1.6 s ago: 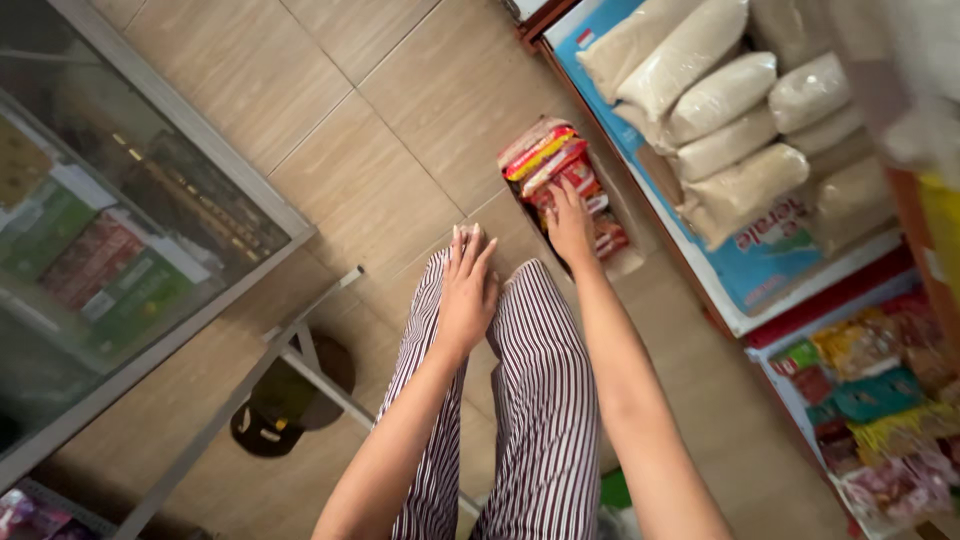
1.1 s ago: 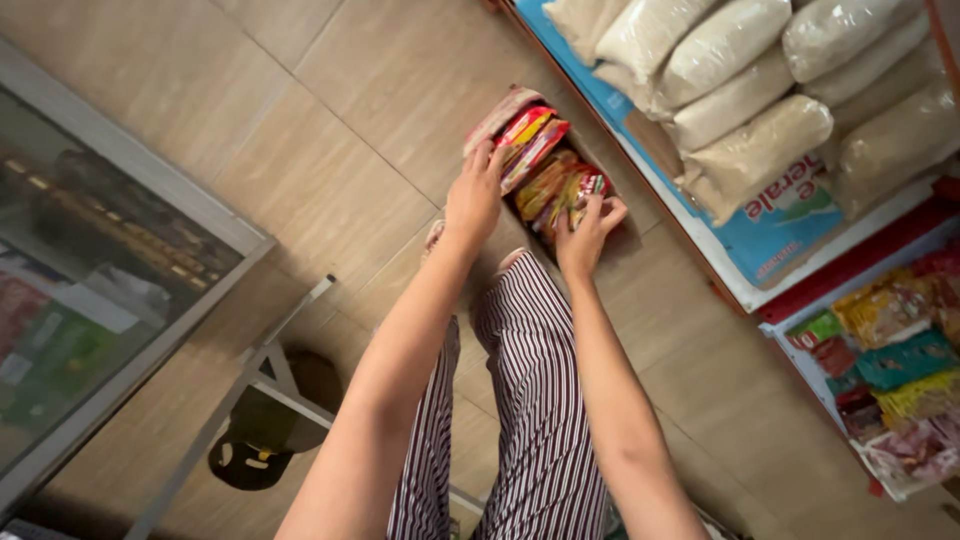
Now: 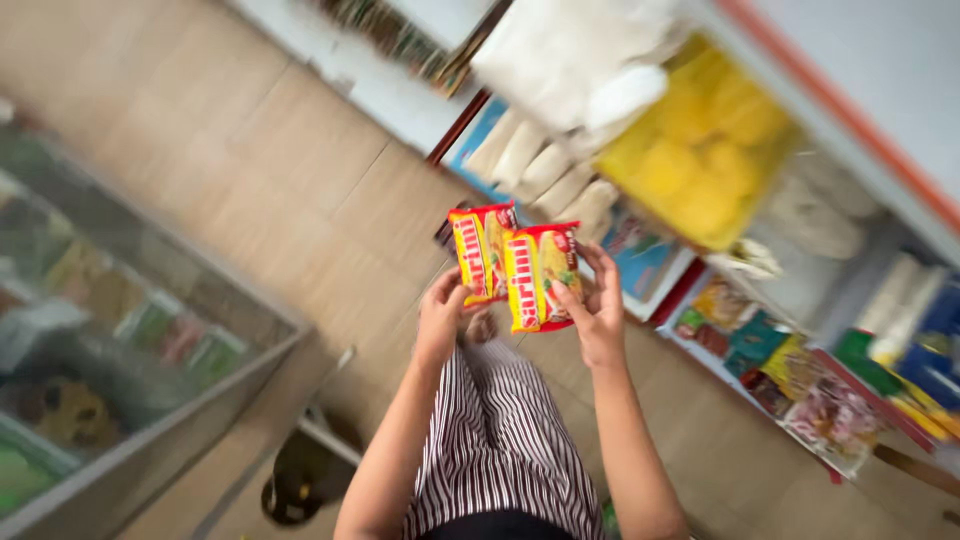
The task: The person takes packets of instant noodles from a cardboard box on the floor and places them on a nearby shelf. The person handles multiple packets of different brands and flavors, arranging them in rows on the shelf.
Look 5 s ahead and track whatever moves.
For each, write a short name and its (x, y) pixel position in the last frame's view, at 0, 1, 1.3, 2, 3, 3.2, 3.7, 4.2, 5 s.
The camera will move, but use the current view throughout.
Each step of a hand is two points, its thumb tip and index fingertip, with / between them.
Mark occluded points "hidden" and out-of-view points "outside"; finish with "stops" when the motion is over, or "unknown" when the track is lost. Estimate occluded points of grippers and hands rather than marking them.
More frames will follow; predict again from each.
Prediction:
yellow and red Sarimi noodle packet: (543, 278) (725, 260) outside outside outside outside outside outside outside
yellow and red Sarimi noodle packet: (482, 251) (638, 127) (640, 77) (659, 117) (676, 170) (688, 187) (725, 179) (699, 164) (695, 184)
left hand: (469, 287)/(473, 269) (618, 179)/(624, 124) (626, 109)/(609, 4) (668, 133)/(650, 53) (699, 172)/(687, 102) (716, 192)/(709, 121) (756, 173)/(742, 102) (727, 165)/(705, 94) (716, 186)/(702, 121)
right hand: (559, 289)/(587, 247) (703, 272)/(755, 233) outside outside outside outside outside outside outside

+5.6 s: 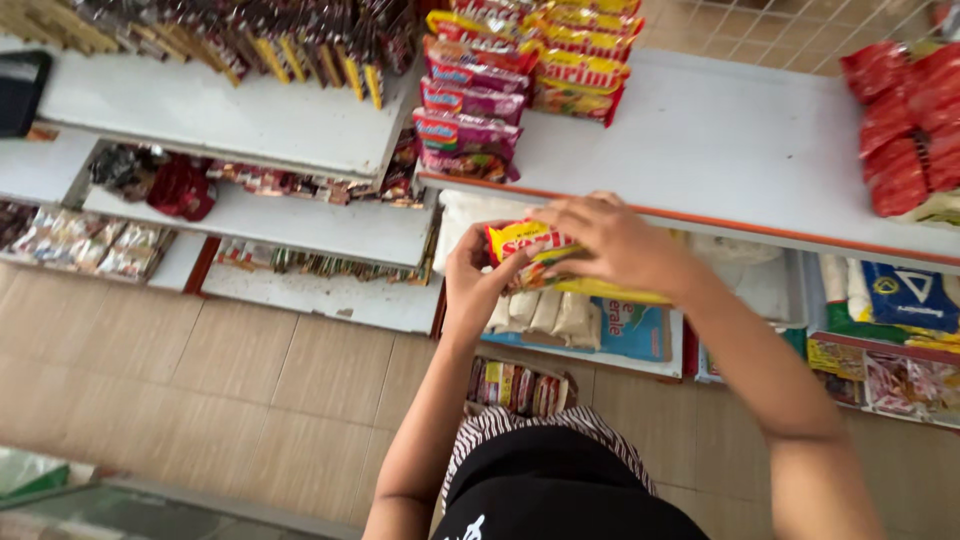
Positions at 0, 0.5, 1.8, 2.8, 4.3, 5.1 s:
yellow and red Sarimi noodle packet: (531, 249) (577, 124) (579, 88) hidden hidden hidden
white and red Mie Sedaap noodle packet: hidden hidden hidden (498, 358) (514, 369) (502, 380)
left hand: (530, 251)/(514, 227) (533, 245)/(508, 196) (486, 291)/(483, 260) (495, 417)/(489, 403) (517, 418)/(507, 403) (503, 409)/(496, 401)
right hand: (554, 278)/(531, 210) (576, 147)/(590, 95) (579, 116)/(588, 52) (560, 395)/(559, 360) (520, 381)/(535, 369) (531, 399)/(518, 390)

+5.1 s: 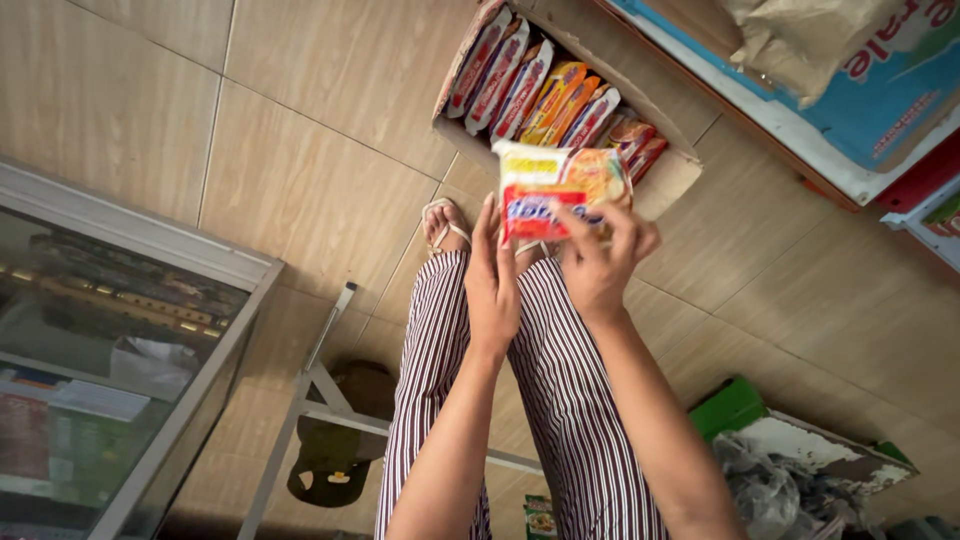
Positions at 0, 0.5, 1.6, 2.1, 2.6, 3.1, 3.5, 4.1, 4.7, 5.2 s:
white and red Mie Sedaap noodle packet: (561, 191) (527, 159) (508, 110) (508, 110) (508, 110) (524, 106) (537, 132) stops
pair of orange Mie Sedaap noodle packets: (559, 105) (559, 105) (557, 143) (577, 169) (540, 238) (468, 221) (480, 223) (453, 270) hidden hidden
white and red Mie Sedaap noodle packet: hidden hidden hidden hidden hidden hidden (606, 175) (515, 88) stops
left hand: (507, 240)/(492, 200) (486, 239)/(487, 201) (504, 236)/(500, 213) (539, 256)/(484, 207) (524, 256)/(493, 227) (488, 250)/(434, 232) (505, 254)/(461, 234) (484, 314)/(423, 280) unknown
right hand: (571, 229)/(563, 208) (536, 200)/(529, 184) (571, 142)/(541, 119) (585, 210)/(573, 167) (560, 265)/(539, 220) (521, 130)/(529, 121) (596, 200)/(618, 188) (592, 286)/(622, 255) outside unknown

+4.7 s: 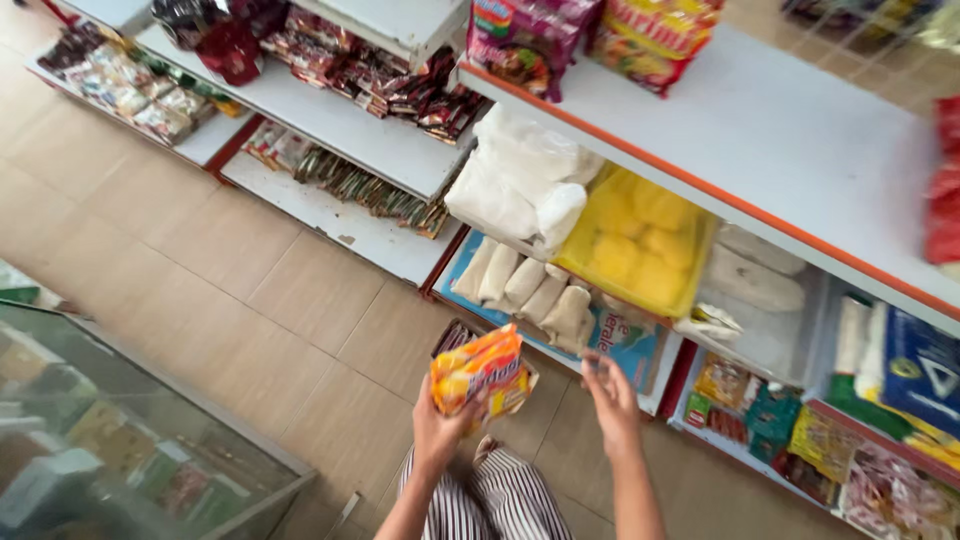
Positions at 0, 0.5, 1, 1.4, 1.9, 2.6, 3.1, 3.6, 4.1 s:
pair of orange Mie Sedaap noodle packets: (480, 372) (511, 328) (459, 317) (429, 321) (456, 330) stops
white and red Mie Sedaap noodle packet: (493, 336) (493, 336) (493, 336) (493, 336) (493, 336) (503, 343) (507, 346) (506, 292) (546, 261)
white and red Mie Sedaap noodle packet: hidden hidden hidden hidden hidden hidden hidden (476, 281) (493, 244)
white and red Mie Sedaap noodle packet: hidden hidden hidden hidden hidden hidden hidden (463, 281) (469, 237)
left hand: (482, 396)/(459, 373) (497, 349)/(487, 309) (432, 316)/(437, 312) (428, 323)/(414, 327) (457, 333)/(436, 344) (447, 342)/(454, 348) (437, 345)/(448, 351) (465, 281)/(478, 273) (491, 253)/(488, 230)
right hand: (585, 368)/(584, 355) (548, 353)/(570, 305) (509, 316)/(501, 314) (488, 356)/(494, 358) (488, 356)/(514, 359) (494, 363)/(534, 364) (506, 367)/(529, 368) (508, 323)/(516, 305) (560, 282)/(575, 261)

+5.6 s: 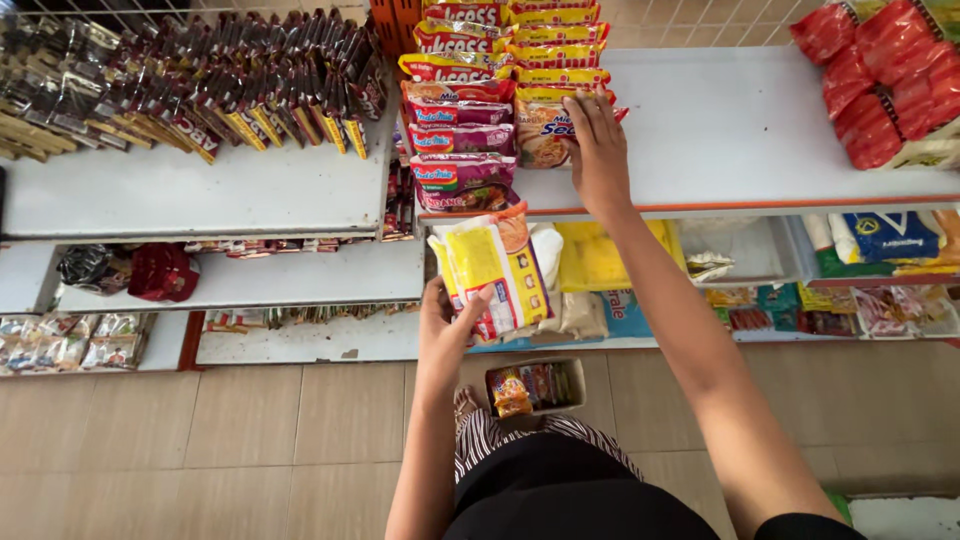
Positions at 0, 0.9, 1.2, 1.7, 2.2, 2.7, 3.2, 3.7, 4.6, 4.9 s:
white and red Mie Sedaap noodle packet: (477, 285) (540, 222) (572, 229) (569, 218) (551, 288) (552, 150) (551, 148) (547, 174) stops
white and red Mie Sedaap noodle packet: (495, 270) (510, 234) (498, 248) (536, 290) (488, 266) (453, 281) (434, 290) (427, 325) (360, 388) (339, 395)
left hand: (485, 290)/(464, 275) (527, 284)/(481, 242) (506, 274)/(468, 237) (504, 271)/(505, 256) (497, 286)/(473, 258) (436, 286)/(426, 272) (419, 300)/(409, 287) (409, 344)/(391, 331) (341, 418)/(329, 404) (321, 427)/(308, 414)
right hand: (565, 142)/(568, 100) (518, 268)/(551, 205) (572, 246)/(592, 203) (602, 235)/(601, 210) (580, 277)/(586, 252) (566, 150)/(580, 127) (559, 146)/(607, 108) (446, 302)/(433, 260) (389, 404)/(353, 341) (398, 386)/(368, 325)

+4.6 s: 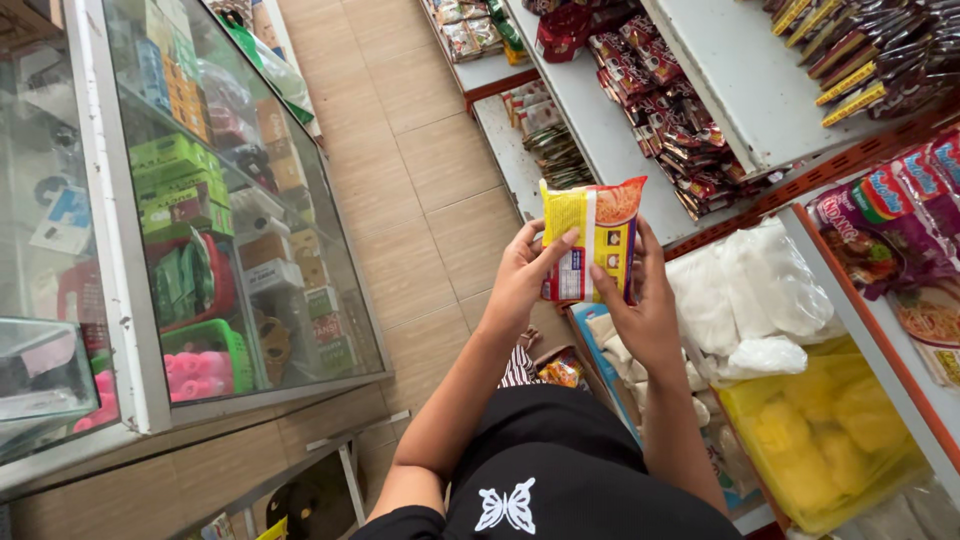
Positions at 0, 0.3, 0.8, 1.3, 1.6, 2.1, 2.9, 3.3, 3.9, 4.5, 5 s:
white and red Mie Sedaap noodle packet: (590, 241) (576, 226) (587, 234) (583, 217) (605, 222) (680, 248) outside (916, 335) (918, 334) (918, 334) hidden
left hand: (568, 236)/(568, 222) (556, 222)/(555, 209) (565, 229)/(565, 215) (572, 241)/(558, 215) (594, 262)/(610, 261) (619, 250)/(618, 170) (862, 277)/(908, 244) (836, 262)/(881, 215) (833, 269)/(891, 209) (777, 311)/(819, 250) (608, 398)/(621, 348)
right hand: (596, 270)/(636, 215) (610, 271)/(656, 220) (625, 274)/(694, 225) (654, 269)/(704, 230) (699, 272)/(667, 239) (702, 287)/(745, 256) (959, 387)/outside (910, 347)/outside (908, 336)/outside (861, 343)/outside (651, 408)/(742, 431)

